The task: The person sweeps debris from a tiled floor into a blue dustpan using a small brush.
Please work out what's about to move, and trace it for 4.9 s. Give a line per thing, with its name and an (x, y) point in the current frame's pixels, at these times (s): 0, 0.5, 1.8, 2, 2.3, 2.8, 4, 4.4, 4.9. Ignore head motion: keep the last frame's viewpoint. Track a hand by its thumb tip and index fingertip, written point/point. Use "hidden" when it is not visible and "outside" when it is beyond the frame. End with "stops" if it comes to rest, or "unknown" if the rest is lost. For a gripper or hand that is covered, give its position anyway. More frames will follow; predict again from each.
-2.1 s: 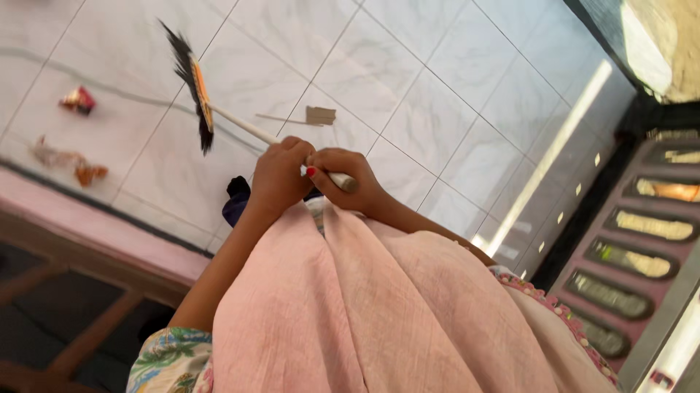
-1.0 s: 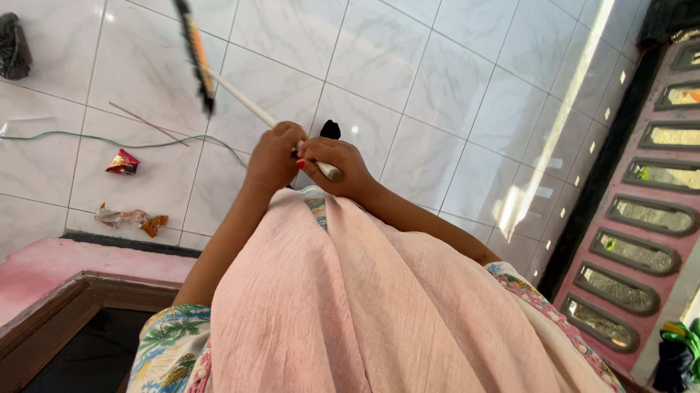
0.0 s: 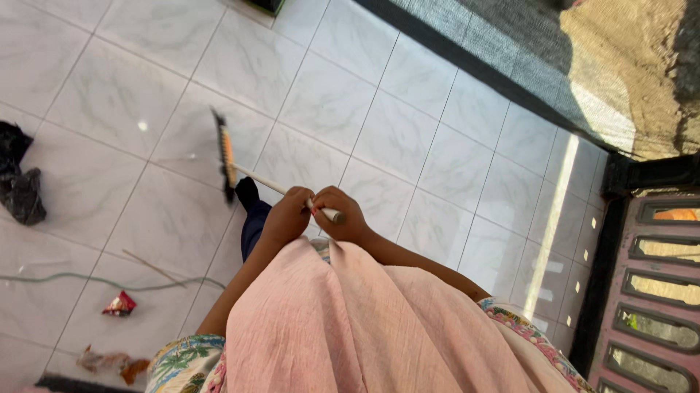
broom with white handle and black bristles: (252, 177) (171, 103) outside outside outside outside outside (124, 20) outside
black plastic bag: (11, 147) (11, 147) (11, 147) (11, 147) (11, 147) (11, 147) (11, 147) (11, 147) outside
gray plastic bag: (23, 196) (23, 196) (23, 196) (23, 196) (23, 196) (23, 196) (23, 196) (23, 196) outside
small rectangular cardboard piece: hidden hidden (19, 173) (19, 173) (19, 173) (19, 173) (19, 173) (19, 173) outside
left hand: (310, 206)/(312, 200) (211, 143)/(207, 134) outside outside outside outside outside outside/(99, 1) outside
right hand: (315, 214)/(315, 209) (177, 140)/(185, 136) outside outside outside outside outside outside outside

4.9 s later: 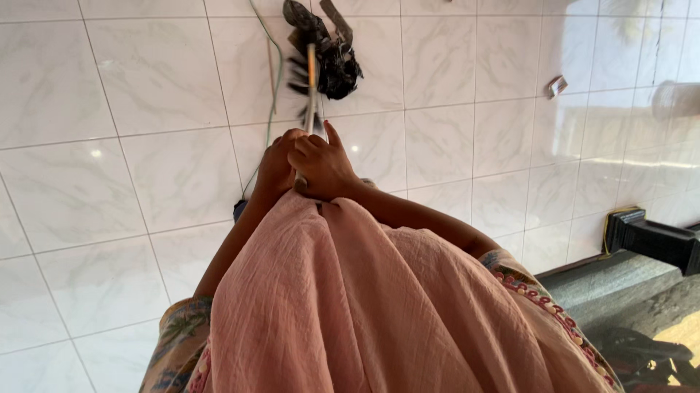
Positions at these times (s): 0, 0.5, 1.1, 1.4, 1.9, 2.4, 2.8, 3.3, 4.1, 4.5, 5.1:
broom with white handle and black bristles: (311, 104) (179, 82) (18, 4) outside outside outside outside outside outside outside outside
black plastic bag: (339, 74) (415, 57) stops
gray plastic bag: (303, 20) outside outside outside outside outside outside outside outside outside outside
small rectangular cardboard piece: (340, 34) (394, 9) (402, 12) stops
gray plastic strip: (336, 20) outside outside outside outside outside outside outside hidden hidden hidden
left hand: (309, 161)/(305, 145) (240, 144)/(233, 131) (90, 87)/(83, 74) (113, 62)/(124, 52) outside outside outside outside outside outside outside
right hand: (302, 178)/(303, 166) (209, 191)/(229, 171) (52, 104)/(54, 102) outside/(11, 39) outside outside outside outside outside outside outside

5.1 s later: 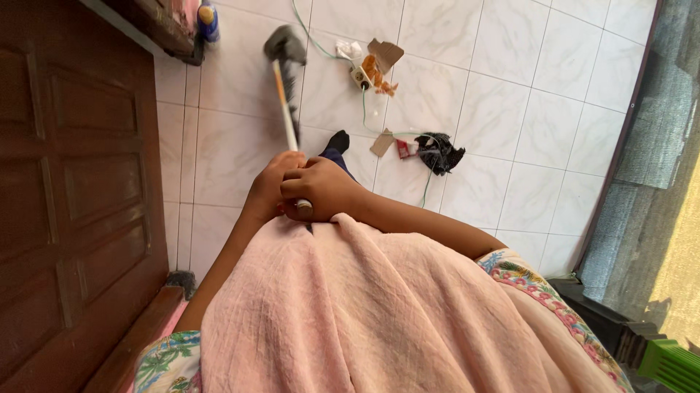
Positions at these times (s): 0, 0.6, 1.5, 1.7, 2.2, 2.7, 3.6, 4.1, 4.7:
broom with white handle and black bristles: (287, 115) (398, 3) outside outside (387, 208) (450, 115) (480, 222) (530, 185) (543, 69)
black plastic bag: (440, 153) (440, 153) (440, 153) (440, 153) (440, 153) (440, 153) (465, 171) (512, 105) (530, 33)
gray plastic bag: (284, 46) (357, 121) stops
red snack wrapper: (406, 147) (406, 147) (406, 147) (406, 147) (406, 147) (406, 147) (465, 190) (524, 107) (501, 56)
small rectangular cardboard piece: (382, 143) (382, 143) (382, 143) (382, 143) (382, 143) (382, 143) (382, 143) (424, 100) (422, 72)
left hand: (296, 168)/(302, 159) (378, 74)/(381, 68) (297, 51)/(306, 47) (325, 66)/(335, 63) (326, 219)/(333, 227) (388, 133)/(397, 134) (434, 229)/(436, 227) (483, 227)/(489, 228) (497, 128)/(501, 125)
right hand: (288, 211)/(297, 202) (361, 84)/(373, 82) (276, 25)/(290, 36) (309, 48)/(321, 60) (327, 210)/(328, 223) (391, 123)/(390, 136) (455, 232)/(453, 239) (506, 243)/(507, 246) (513, 129)/(516, 130)

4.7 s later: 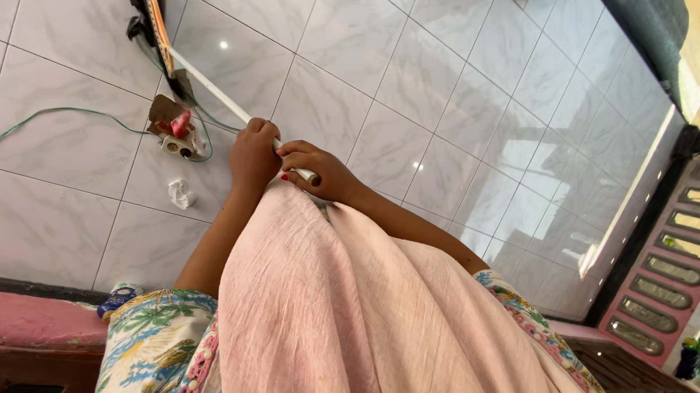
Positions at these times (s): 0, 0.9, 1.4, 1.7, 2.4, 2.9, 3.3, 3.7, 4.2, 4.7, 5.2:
broom with white handle and black bristles: (208, 85) (142, 61) (266, 266) (299, 257) (208, 195) (189, 188) (165, 201) (147, 188) (216, 229) (378, 271) (339, 217)
black plastic bag: (142, 16) (170, 154) (187, 240) (187, 240) (139, 180) (110, 172) (100, 190) (80, 202) (164, 237) (234, 251) (234, 251)
gray plastic bag: (231, 166) (231, 166) (231, 166) (231, 166) (231, 166) (231, 166) (230, 168) (228, 169) (250, 172) stops
red snack wrapper: (180, 122) (190, 184) (190, 184) (288, 262) (153, 197) hidden hidden hidden (179, 210) (237, 220) (237, 220)
orange and clear wrapper: (164, 127) (164, 127) (164, 127) (164, 127) (164, 127) (173, 131) (184, 129) (173, 134) (158, 123) stops
small rectangular cardboard piece: (182, 85) (160, 90) stops
power strip with green cord: (177, 147) (177, 147) (177, 147) (177, 147) (177, 147) (182, 153) (189, 154) (169, 154) (192, 158) stops
torn cardboard piece: (163, 109) (163, 109) (163, 109) (163, 109) (163, 109) (168, 119) (174, 122) (156, 126) (157, 145) stops
crumpled white tissue: (180, 193) (180, 193) (180, 193) (276, 259) hidden hidden hidden hidden hidden hidden hidden
gray plastic strip: hidden hidden hidden hidden hidden (106, 115) (124, 119) (112, 125) (118, 118) stops
left hand: (278, 146)/(275, 142) (234, 66)/(229, 66) (300, 183)/(300, 185) (320, 207)/(321, 213) (270, 149)/(262, 152) (260, 145)/(250, 148) (229, 171)/(215, 169) (200, 136)/(191, 138) (230, 154)/(225, 165) (350, 202)/(346, 216) (302, 152)/(300, 160)
right hand: (284, 181)/(286, 175) (270, 94)/(264, 86) (340, 178)/(334, 183) (350, 222)/(343, 218) (306, 165)/(297, 167) (283, 163)/(272, 163) (232, 192)/(225, 191) (209, 151)/(203, 152) (269, 165)/(264, 168) (377, 210)/(377, 222) (344, 172)/(341, 183)

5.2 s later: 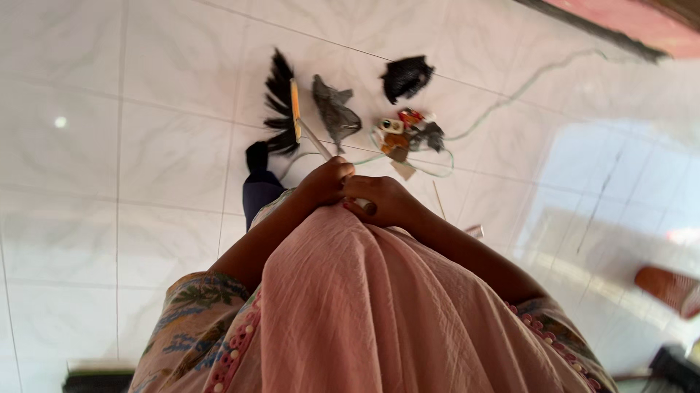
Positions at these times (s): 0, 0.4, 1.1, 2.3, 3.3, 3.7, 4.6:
broom with white handle and black bristles: (308, 133) (460, 144) (495, 88) (515, 171) (530, 110) (539, 199) (516, 99)
black plastic bag: (407, 79) (453, 59) (510, 35) stops
gray plastic bag: (335, 112) (373, 106) (447, 94) (528, 141) (551, 114) (633, 102) (633, 102)
red snack wrapper: (410, 117) (508, 122) (529, 75) hidden hidden hidden hidden
power strip with green cord: (390, 127) (390, 127) (390, 127) (471, 127) hidden hidden (489, 165)
crumpled white tissue: hidden hidden (507, 92) (550, 76) stops
gray plastic strip: (428, 135) (428, 135) (428, 135) (434, 164) (453, 204) (460, 216) (460, 216)
left hand: (355, 187)/(352, 177) (423, 187)/(424, 185) (435, 127)/(440, 126) (445, 184)/(455, 189) (452, 145)/(459, 142) (478, 219)/(483, 219) (468, 179)/(475, 172)
right hand: (346, 201)/(344, 189) (402, 216)/(401, 205) (407, 138)/(412, 132) (468, 184)/(472, 189) (459, 141)/(466, 145) (520, 208)/(521, 221) (481, 207)/(497, 210)

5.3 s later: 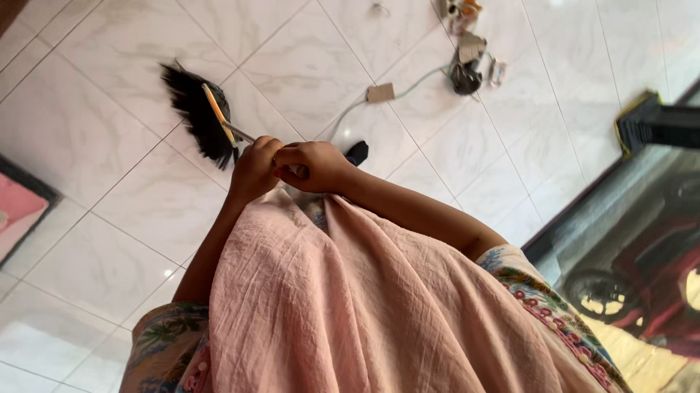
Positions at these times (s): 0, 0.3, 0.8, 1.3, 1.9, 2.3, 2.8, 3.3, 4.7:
broom with white handle and black bristles: (225, 126) (373, 90) (486, 59) outside outside outside outside outside outside
gray plastic bag: (217, 107) (378, 58) (455, 0) outside outside outside outside hidden outside
left hand: (285, 160)/(280, 154) (374, 153)/(374, 146) (470, 123)/(473, 114) (453, 51)/(452, 41) outside outside outside outside outside
right hand: (281, 177)/(284, 173) (366, 176)/(369, 171) (468, 165)/(467, 158) (474, 83)/(476, 77) outside outside (548, 30)/(545, 17) outside outside

